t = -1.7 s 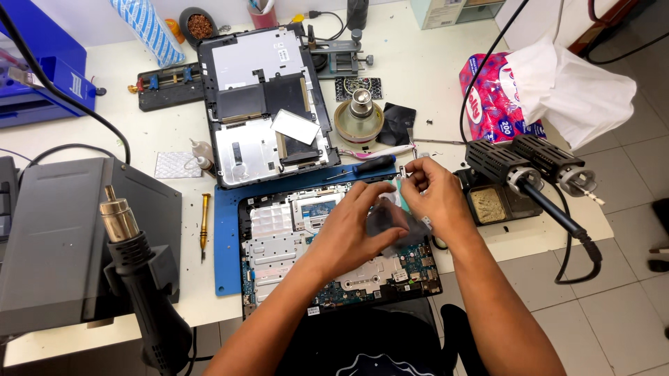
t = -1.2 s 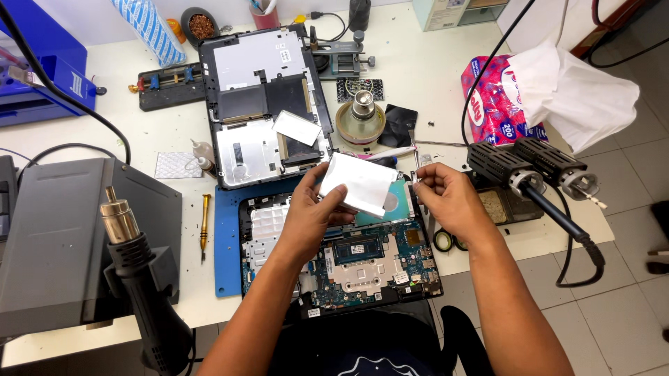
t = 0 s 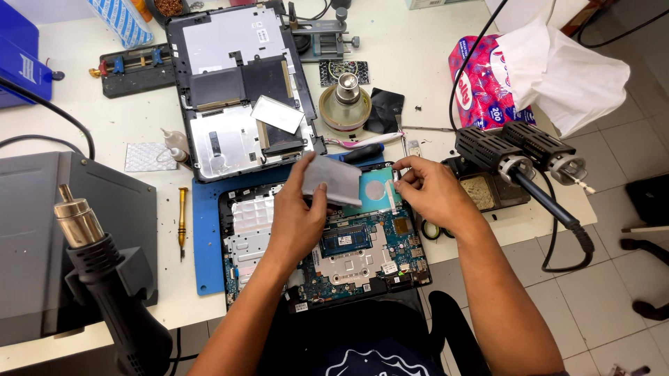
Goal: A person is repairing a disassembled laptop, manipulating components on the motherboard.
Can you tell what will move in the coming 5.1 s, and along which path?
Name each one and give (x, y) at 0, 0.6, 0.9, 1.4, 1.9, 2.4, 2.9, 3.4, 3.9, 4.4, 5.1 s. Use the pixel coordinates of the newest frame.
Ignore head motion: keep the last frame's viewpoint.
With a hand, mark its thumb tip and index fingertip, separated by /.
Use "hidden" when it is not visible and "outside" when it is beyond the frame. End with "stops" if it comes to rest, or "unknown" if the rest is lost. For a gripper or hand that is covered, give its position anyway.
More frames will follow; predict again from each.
left hand: (321, 187)/(312, 152) (336, 199)/(319, 171) (378, 200)/(376, 189) (388, 194)/(385, 176) (388, 194)/(387, 178) (388, 194)/(388, 177) (388, 195)/(387, 180) (387, 195)/(388, 179) (387, 195)/(389, 179) (389, 198)/(390, 181) (322, 188)/(286, 162)
right hand: (403, 187)/(393, 171) (403, 184)/(395, 168) (402, 185)/(394, 168) (402, 185)/(394, 168) (402, 185)/(395, 168) (402, 185)/(395, 169) (401, 186)/(394, 171) (404, 213)/(398, 169) (404, 217)/(399, 171) (399, 212)/(398, 171) (400, 192)/(399, 170)

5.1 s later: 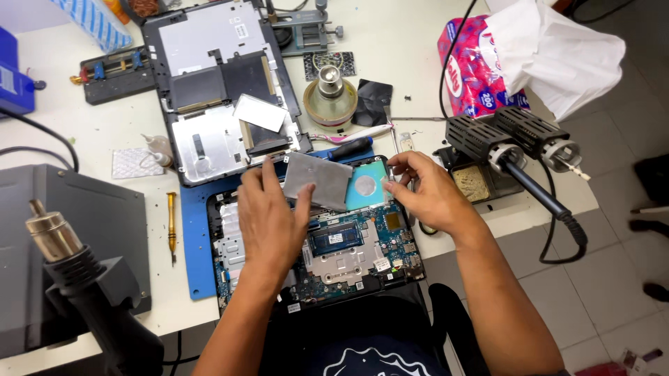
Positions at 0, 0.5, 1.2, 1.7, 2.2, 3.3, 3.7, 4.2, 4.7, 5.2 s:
silver foil shield cover: (318, 181) (328, 182) (327, 180) (324, 184) (321, 184) (330, 168) (328, 178) (344, 179) (346, 183) (341, 179)
left hand: (309, 186)/(271, 162) (307, 177)/(303, 182) (309, 174)/(300, 170) (298, 179)/(294, 177) (291, 178)/(293, 178) (299, 182)/(305, 184) (294, 187)/(300, 189) (312, 189)/(313, 191) stops
right hand: (390, 187)/(388, 164) (389, 184)/(388, 165) (390, 182)/(390, 165) (369, 202)/(364, 197) (389, 177)/(387, 176) stops

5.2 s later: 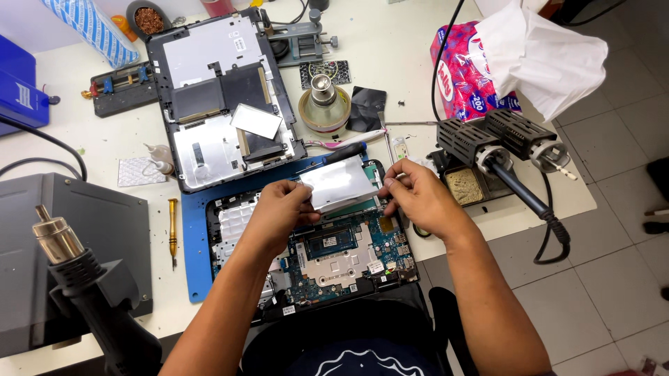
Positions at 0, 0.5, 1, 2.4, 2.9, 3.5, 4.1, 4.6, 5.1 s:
white ribbon cable: hidden hidden hidden (385, 195) hidden hidden hidden (377, 181) (376, 183)
left hand: (310, 194)/(311, 196) (310, 189)/(311, 190) (310, 180)/(313, 181) (326, 199)/(321, 204) (320, 197)/(306, 199) (313, 184)/(308, 173) (318, 184)/(319, 176) (342, 218)/(345, 187) (342, 215)/(346, 186)
right hand: (389, 181)/(384, 181) (389, 180)/(384, 181) (390, 180)/(386, 181) (384, 185)/(383, 182) (379, 177)/(377, 177) (359, 177)/(359, 178) (357, 168)/(359, 169) (378, 175)/(376, 176) (383, 191)/(374, 189)

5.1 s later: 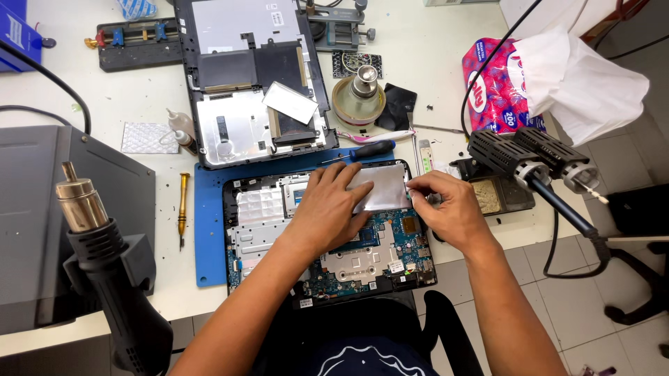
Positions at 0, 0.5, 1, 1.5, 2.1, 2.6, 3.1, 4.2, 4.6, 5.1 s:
left hand: (367, 212)/(372, 184) (327, 197)/(327, 180) (355, 212)/(349, 193) (340, 193)/(340, 172) (347, 178)/(346, 172) (354, 179)/(350, 172) (349, 176)/(347, 175) (346, 177)/(344, 173) (348, 177)/(346, 173) (348, 182)/(347, 180)
right hand: (412, 194)/(404, 190) (383, 181)/(380, 179) (386, 175)/(384, 173) (389, 172)/(387, 172) (396, 167)/(394, 168) (409, 163)/(407, 161) (419, 162)/(418, 159) (415, 164)/(409, 164) stops

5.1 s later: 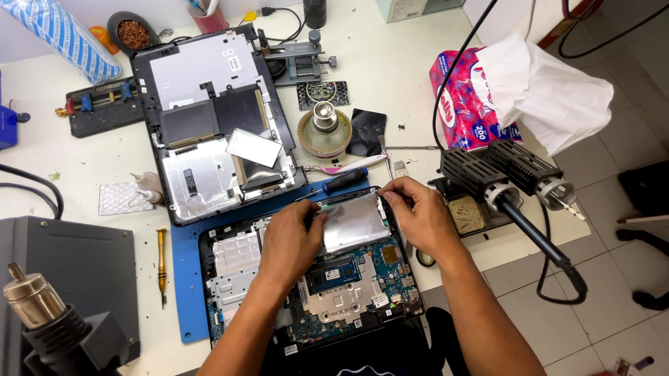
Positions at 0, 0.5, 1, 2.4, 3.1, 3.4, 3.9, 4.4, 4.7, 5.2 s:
silver foil shield cover: (353, 221) (344, 193) (348, 201) (350, 217) (351, 211) (351, 212) (352, 214) (348, 208) (344, 207) (326, 213)
left hand: (321, 216)/(321, 212) (307, 199)/(311, 195) (325, 233)/(327, 223) (315, 242)/(323, 238) (319, 237)/(322, 237) (319, 237)/(321, 236) (320, 239)/(322, 238) (312, 227)/(313, 226) (310, 223)/(311, 224) (294, 232)/(296, 232)
right hand: (389, 193)/(383, 193) (392, 179)/(388, 177) (400, 198)/(397, 196) (390, 214)/(384, 213) (387, 207)/(382, 203) (392, 208)/(387, 205) (391, 212)/(386, 209) (385, 208)/(381, 209) (384, 207)/(380, 207) (385, 217)/(381, 216)

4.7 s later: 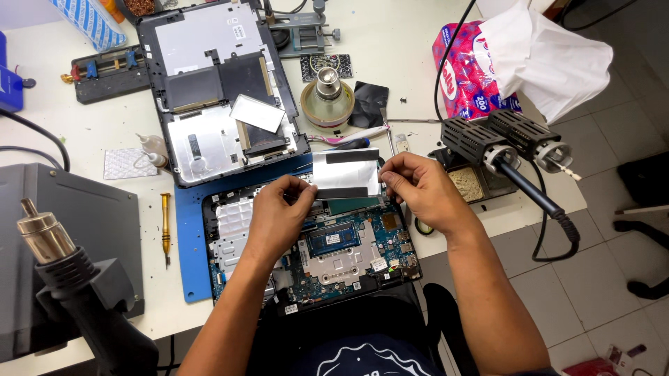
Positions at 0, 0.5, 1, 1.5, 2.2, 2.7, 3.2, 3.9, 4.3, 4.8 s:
silver foil shield cover: (346, 174) (328, 181) (344, 184) stops
left hand: (313, 189)/(313, 191) (297, 198)/(299, 199) (313, 199)/(316, 201) (316, 202)/(319, 205) (319, 199)/(321, 202) (322, 204)/(326, 205) (325, 205)/(326, 208) (328, 206)/(329, 211) (323, 207)/(324, 206) (321, 213)/(325, 210)
right hand: (386, 175)/(381, 175) (387, 186)/(382, 186) (386, 195)/(382, 189) (384, 195)/(382, 187) (387, 191)/(384, 183) (387, 192)/(385, 184) (395, 190)/(389, 185) (394, 185)/(390, 182) (382, 196)/(377, 194) (352, 202)/(348, 203)

